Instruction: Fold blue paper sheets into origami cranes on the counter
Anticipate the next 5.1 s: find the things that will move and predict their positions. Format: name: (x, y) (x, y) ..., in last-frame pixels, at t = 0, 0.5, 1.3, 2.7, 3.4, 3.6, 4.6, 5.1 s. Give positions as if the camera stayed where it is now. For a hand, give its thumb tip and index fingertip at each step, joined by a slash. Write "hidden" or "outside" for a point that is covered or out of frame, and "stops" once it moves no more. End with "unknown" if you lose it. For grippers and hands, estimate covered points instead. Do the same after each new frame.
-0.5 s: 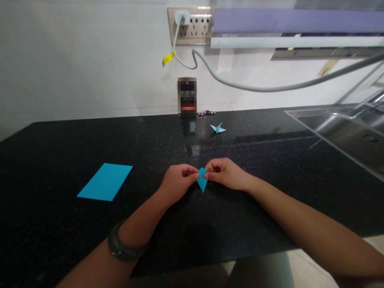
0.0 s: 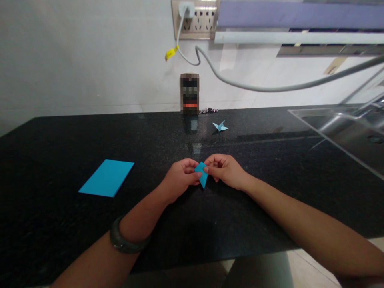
partly folded blue origami paper: (202, 174) (203, 177) (203, 173) (199, 175) (193, 176) (197, 180) (203, 171) (205, 175)
left hand: (205, 175)/(200, 169) (202, 170)/(197, 168) (204, 169)/(202, 172) (200, 163)/(202, 167) (198, 161)/(197, 164) (201, 161)/(201, 170) (203, 168)/(200, 165) (201, 167)/(200, 165)
right hand: (204, 169)/(205, 168) (205, 171)/(204, 168) (203, 171)/(205, 172) (205, 174)/(201, 163) (196, 173)/(201, 175) (198, 173)/(204, 173) (202, 168)/(203, 165) (206, 169)/(207, 168)

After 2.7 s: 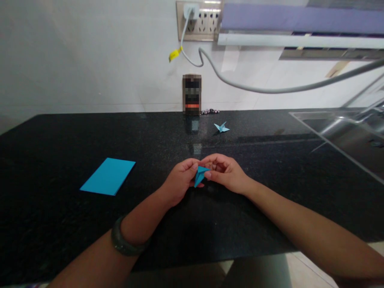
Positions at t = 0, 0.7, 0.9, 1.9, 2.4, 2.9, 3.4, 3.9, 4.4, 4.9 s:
partly folded blue origami paper: (200, 175) (195, 176) (198, 180) (204, 171) (206, 176) (205, 175) (206, 176) (206, 178) (203, 166) (201, 168)
left hand: (202, 164)/(203, 167) (200, 161)/(199, 164) (203, 161)/(202, 170) (205, 168)/(201, 166) (203, 167)/(202, 166) (205, 167)/(203, 170) (205, 171)/(204, 172) (204, 172)/(203, 174) (207, 172)/(201, 161) (196, 162)/(196, 156)
right hand: (207, 175)/(203, 163) (197, 174)/(202, 175) (199, 173)/(206, 174) (204, 168)/(205, 166) (208, 170)/(208, 169) (203, 171)/(205, 169) (205, 170)/(205, 171) (204, 170)/(205, 173) (207, 160)/(206, 160) (205, 169)/(205, 169)

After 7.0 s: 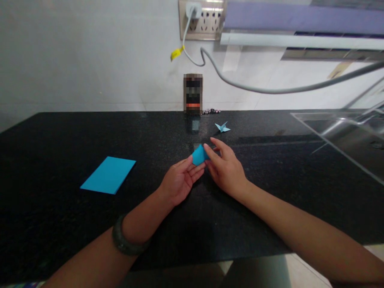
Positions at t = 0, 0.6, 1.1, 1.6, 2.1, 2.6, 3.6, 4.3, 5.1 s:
partly folded blue origami paper: (199, 155) (197, 155) (197, 155) (203, 160) (202, 167) (196, 165) (204, 169) stops
left hand: (193, 158)/(199, 155) (192, 157)/(198, 155) (191, 157)/(198, 154) (200, 160)/(205, 161) (202, 165)/(206, 165) (196, 158)/(200, 162) (206, 173)/(205, 164) (197, 159)/(206, 160) (204, 162)/(205, 164)
right hand: (210, 160)/(203, 145) (205, 165)/(200, 150) (205, 166)/(200, 154) (209, 163)/(207, 162) (203, 174)/(199, 174) (198, 184)/(196, 178) (204, 161)/(207, 167) (203, 166)/(201, 159) (205, 159)/(197, 159)

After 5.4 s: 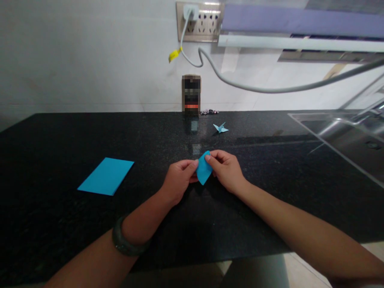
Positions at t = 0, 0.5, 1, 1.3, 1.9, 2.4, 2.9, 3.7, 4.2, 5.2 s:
partly folded blue origami paper: (204, 168) (204, 173) (203, 174) (204, 176) (204, 177) (198, 171) (200, 164) (194, 174) stops
left hand: (200, 160)/(202, 166) (203, 164)/(205, 166) (201, 166)/(202, 173) (202, 168)/(203, 173) (202, 168)/(202, 176) (198, 166)/(196, 164) (200, 162)/(199, 159) (194, 162)/(195, 164) stops
right hand: (205, 157)/(206, 162) (204, 160)/(204, 165) (202, 161)/(202, 167) (201, 162)/(203, 166) (200, 164)/(202, 166) (204, 165)/(205, 166) (204, 161)/(205, 164) (196, 176)/(205, 182) (198, 178)/(206, 184) (198, 169)/(192, 167)

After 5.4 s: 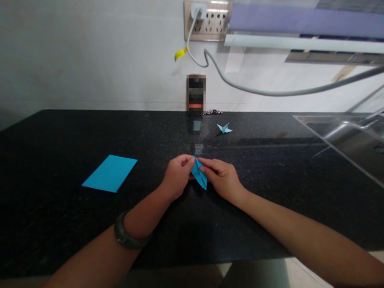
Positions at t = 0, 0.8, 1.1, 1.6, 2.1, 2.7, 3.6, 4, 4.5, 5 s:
partly folded blue origami paper: (199, 174) (199, 175) (199, 177) (199, 177) (201, 169) (207, 165) (206, 170) (208, 173) (206, 172) (204, 175)
left hand: (197, 159)/(197, 164) (196, 159)/(199, 163) (202, 163)/(197, 165) (200, 159)/(199, 164) (195, 153)/(201, 159) (202, 158)/(207, 163) (202, 159)/(206, 160) (207, 162)/(209, 160) (207, 163)/(206, 159) (206, 165)/(206, 164)
right hand: (201, 169)/(195, 160) (201, 173)/(193, 169) (201, 173)/(194, 174) (201, 172)/(195, 170) (203, 163)/(203, 168) (205, 162)/(208, 154) (205, 161)/(205, 163) (206, 159)/(208, 167) (206, 162)/(204, 161) (206, 161)/(205, 163)

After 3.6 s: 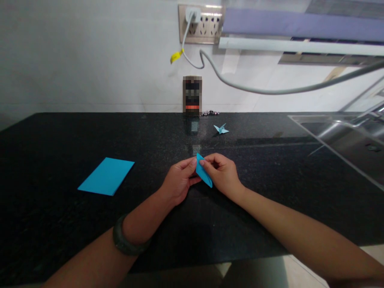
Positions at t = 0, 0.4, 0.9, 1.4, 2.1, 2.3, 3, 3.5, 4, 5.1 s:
left hand: (199, 160)/(203, 161) (204, 163)/(206, 161) (204, 165)/(204, 160) (203, 166)/(204, 165) (198, 158)/(203, 167) (200, 158)/(204, 167) (202, 165)/(203, 165) (202, 164)/(202, 171) (206, 168)/(204, 170) (201, 164)/(201, 171)

